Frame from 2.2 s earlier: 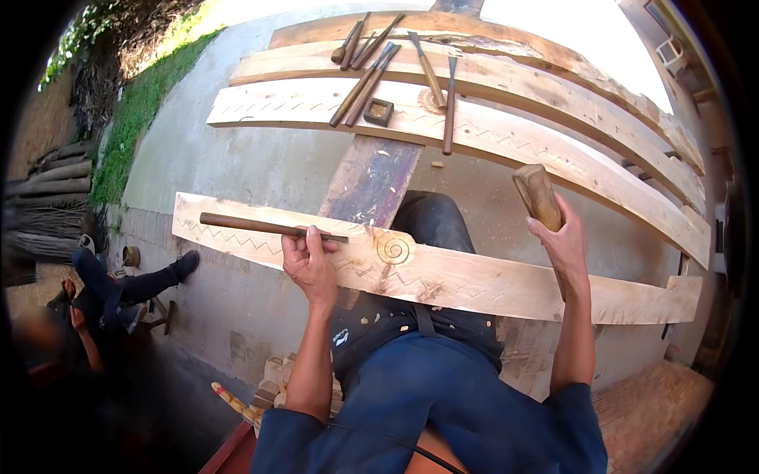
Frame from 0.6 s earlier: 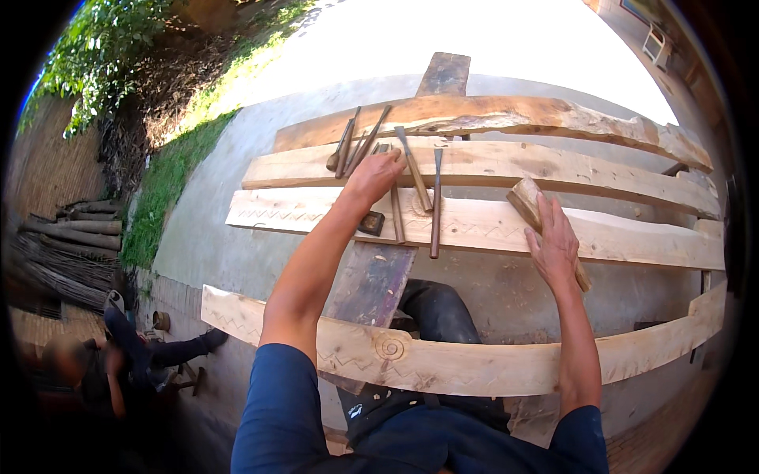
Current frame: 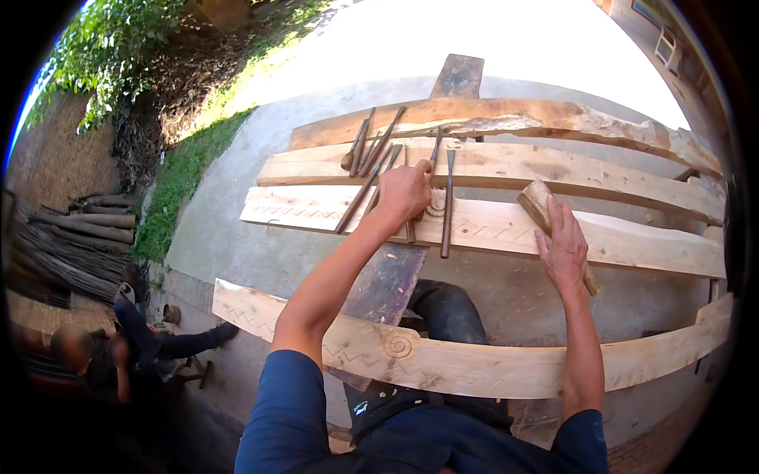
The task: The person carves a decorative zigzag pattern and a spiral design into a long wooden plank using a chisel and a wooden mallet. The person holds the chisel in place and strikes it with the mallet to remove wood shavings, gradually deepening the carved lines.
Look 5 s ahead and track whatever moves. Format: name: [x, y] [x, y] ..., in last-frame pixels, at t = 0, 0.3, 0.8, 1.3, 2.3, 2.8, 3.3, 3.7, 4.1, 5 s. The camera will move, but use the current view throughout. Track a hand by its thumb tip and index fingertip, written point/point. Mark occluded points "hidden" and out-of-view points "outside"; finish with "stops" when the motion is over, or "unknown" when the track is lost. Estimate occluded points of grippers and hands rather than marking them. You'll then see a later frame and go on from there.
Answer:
long narrow chisel with dark handle: [361, 145] [361, 145] [361, 145] [364, 135] [355, 138] [326, 274] [403, 386] [408, 222] [483, 291] [538, 353]
wide flat chisel with short tan handle: [432, 164] [425, 178] stops
left hand: [425, 184]/[426, 173] [381, 155]/[376, 156] [355, 160]/[355, 161] [355, 161]/[354, 161] [357, 151]/[346, 157] [327, 294]/[330, 298] [415, 401]/[412, 402] [419, 381]/[402, 365] [450, 401]/[441, 373] [339, 331]/[335, 320]
right hand: [542, 235]/[553, 197] [541, 233]/[552, 195] [546, 230]/[554, 194] [546, 232]/[554, 195] [546, 230]/[553, 194] [543, 235]/[549, 198] [412, 358]/[395, 349] [386, 215]/[387, 214] [459, 266]/[455, 255] [541, 331]/[536, 320]

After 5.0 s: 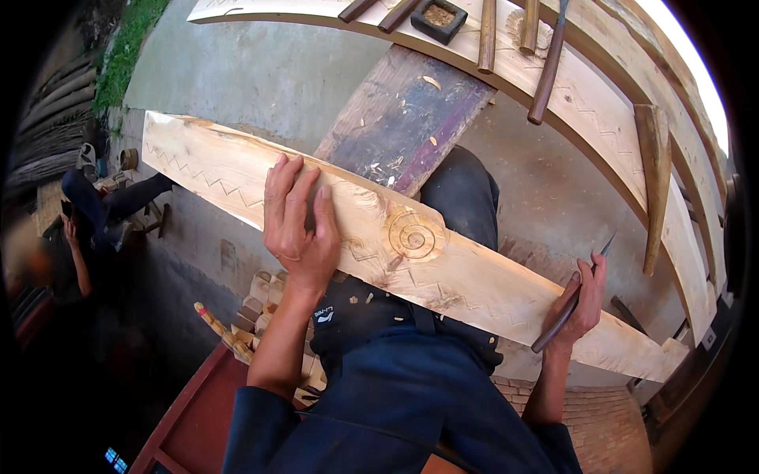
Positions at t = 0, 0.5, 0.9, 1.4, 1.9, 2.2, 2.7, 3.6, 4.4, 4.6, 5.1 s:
long narrow chisel with dark handle: [572, 302] [565, 311] [257, 203] [275, 179] [277, 165] [279, 156] [287, 151] [281, 158] [285, 150] [289, 147] [281, 163]
left hand: [316, 187]/[312, 169] [324, 188]/[317, 170] [220, 227]/[255, 166] [198, 190]/[237, 151] [200, 152]/[242, 134] [205, 137]/[245, 126] [210, 128]/[254, 113] [196, 141]/[251, 114] [212, 123]/[263, 106] [220, 116]/[264, 110] [197, 140]/[246, 131]
right hand: [582, 274]/[585, 260] [566, 275]/[580, 265] [262, 197]/[283, 193] [217, 190]/[249, 177] [245, 165]/[252, 137] [245, 157]/[253, 127] [253, 150]/[264, 121] [245, 159]/[253, 131] [254, 148]/[266, 120] [259, 146]/[268, 118] [248, 157]/[256, 129]

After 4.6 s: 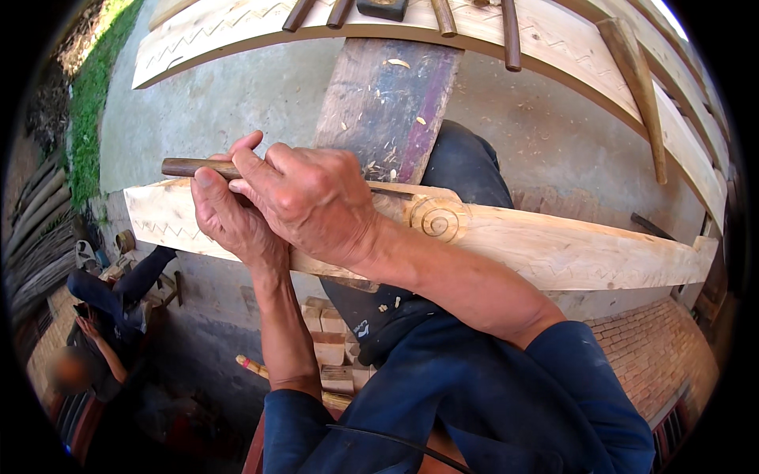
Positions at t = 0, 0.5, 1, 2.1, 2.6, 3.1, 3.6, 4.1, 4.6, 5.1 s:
long narrow chisel with dark handle: [279, 179] [277, 197] [272, 197] [284, 160] [270, 198] [264, 172] [293, 136] [327, 90] [337, 111] [336, 110]
left hand: [197, 172]/[240, 150] [183, 204]/[230, 177] [180, 214]/[219, 177] [202, 156]/[243, 140] [181, 219]/[218, 175] [187, 186]/[221, 143] [221, 117]/[263, 109] [379, 153]/[377, 143] [385, 155]/[381, 147] [383, 156]/[378, 153]
right hand: [248, 188]/[248, 157] [242, 203]/[239, 172] [237, 208]/[234, 178] [258, 169]/[261, 143] [216, 216]/[237, 181] [242, 185]/[238, 146] [266, 142]/[269, 119] [272, 73]/[266, 78] [270, 73]/[256, 91] [276, 78]/[265, 87]

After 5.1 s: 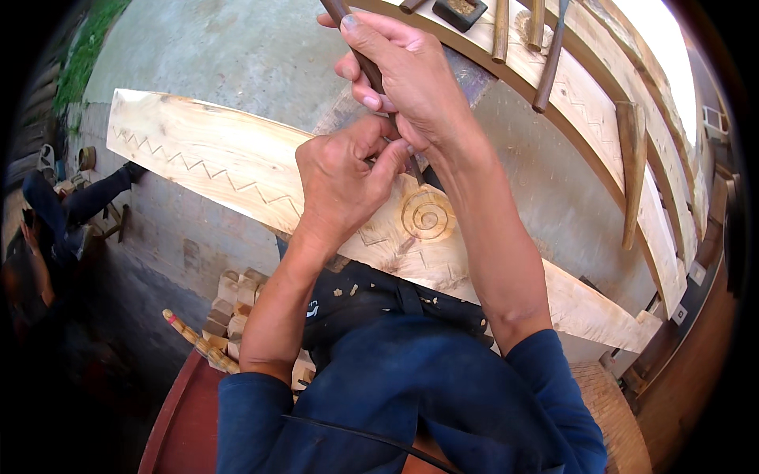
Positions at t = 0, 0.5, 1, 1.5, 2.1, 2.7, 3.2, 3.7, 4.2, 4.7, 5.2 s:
long narrow chisel with dark handle: [377, 81] [373, 84] [367, 77] [412, 54] [386, 68] [450, 58] [382, 229] [344, 258] [305, 229] [308, 232] [311, 230]
left hand: [398, 140]/[394, 136] [402, 143]/[392, 144] [404, 147]/[390, 149] [395, 136]/[395, 128] [404, 142]/[401, 138] [385, 131]/[387, 127] [345, 166]/[319, 138] [334, 181]/[325, 163] [301, 171]/[299, 162] [306, 166]/[305, 160] [314, 166]/[314, 163]
right hand: [343, 26]/[321, 31] [339, 35]/[323, 39] [343, 38]/[329, 37] [403, 3]/[371, 7] [366, 26]/[344, 28] [423, 1]/[387, 4] [350, 231]/[339, 219] [352, 252]/[326, 245] [563, 70]/[552, 46] [564, 65]/[556, 45] [566, 69]/[558, 51]

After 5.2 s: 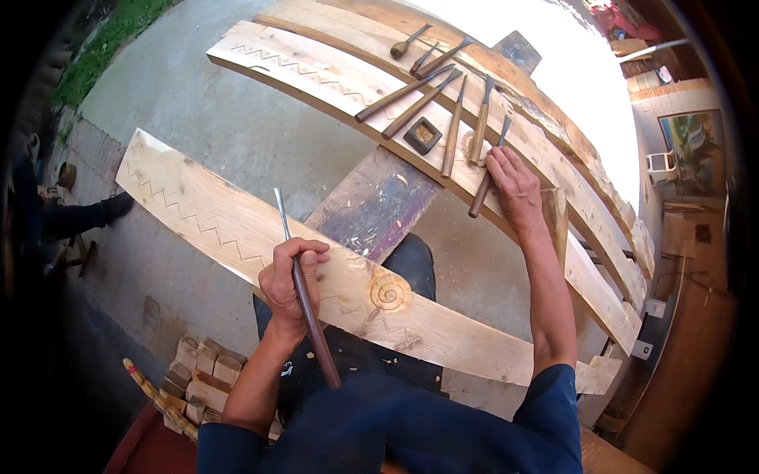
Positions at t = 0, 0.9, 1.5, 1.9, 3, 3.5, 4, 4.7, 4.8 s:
long narrow chisel with dark handle: [304, 296] [311, 292] [302, 295] [300, 295] [357, 300] [359, 306] [359, 315] [342, 300] [342, 298]
gouge with bulbous wooden handle: [407, 44] [407, 44] [400, 52] [412, 81] [465, 257] [458, 265] [430, 280] [411, 170] [385, 167]
left hand: [311, 248]/[310, 245] [320, 247]/[317, 247] [313, 256]/[311, 252] [309, 256]/[307, 250] [376, 265]/[376, 264] [379, 270]/[382, 268] [380, 270]/[382, 266] [366, 257]/[365, 253] [365, 255]/[364, 251]
right hand: [499, 172]/[493, 158] [468, 141]/[456, 128] [410, 62]/[407, 56] [473, 23]/[468, 19] [552, 238]/[481, 266] [544, 248]/[471, 278] [493, 291]/[437, 296] [443, 103]/[398, 154] [394, 99]/[369, 156]

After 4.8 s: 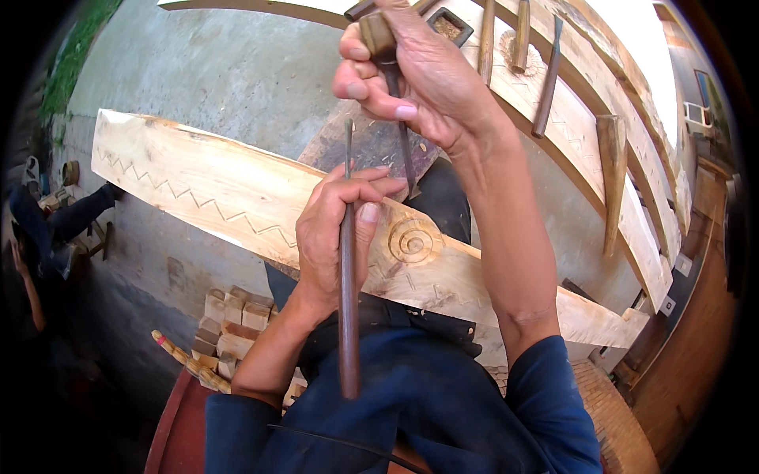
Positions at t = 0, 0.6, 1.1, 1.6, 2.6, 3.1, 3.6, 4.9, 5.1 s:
long narrow chisel with dark handle: [347, 261] [340, 266] [344, 265] [323, 267] [381, 290] [389, 294] stops
gouge with bulbous wooden handle: [389, 73] [369, 105] [420, 74] [454, 90] [481, 202] [456, 211] [435, 210] [416, 241] [424, 246]
left hand: [375, 200]/[373, 194] [361, 197]/[362, 193] [362, 198]/[363, 193] [338, 199]/[339, 186] [426, 264]/[391, 262] [439, 293]/[402, 288] [437, 282]/[400, 280] [443, 286]/[407, 276] [442, 288]/[402, 284]
right hand: outside/[362, 61] [353, 12]/[329, 93] outside/[388, 55] outside/[465, 52] [636, 218]/[559, 169] [593, 302]/[555, 220] [583, 258]/[535, 225] [508, 379]/[527, 286] [531, 373]/[536, 284]

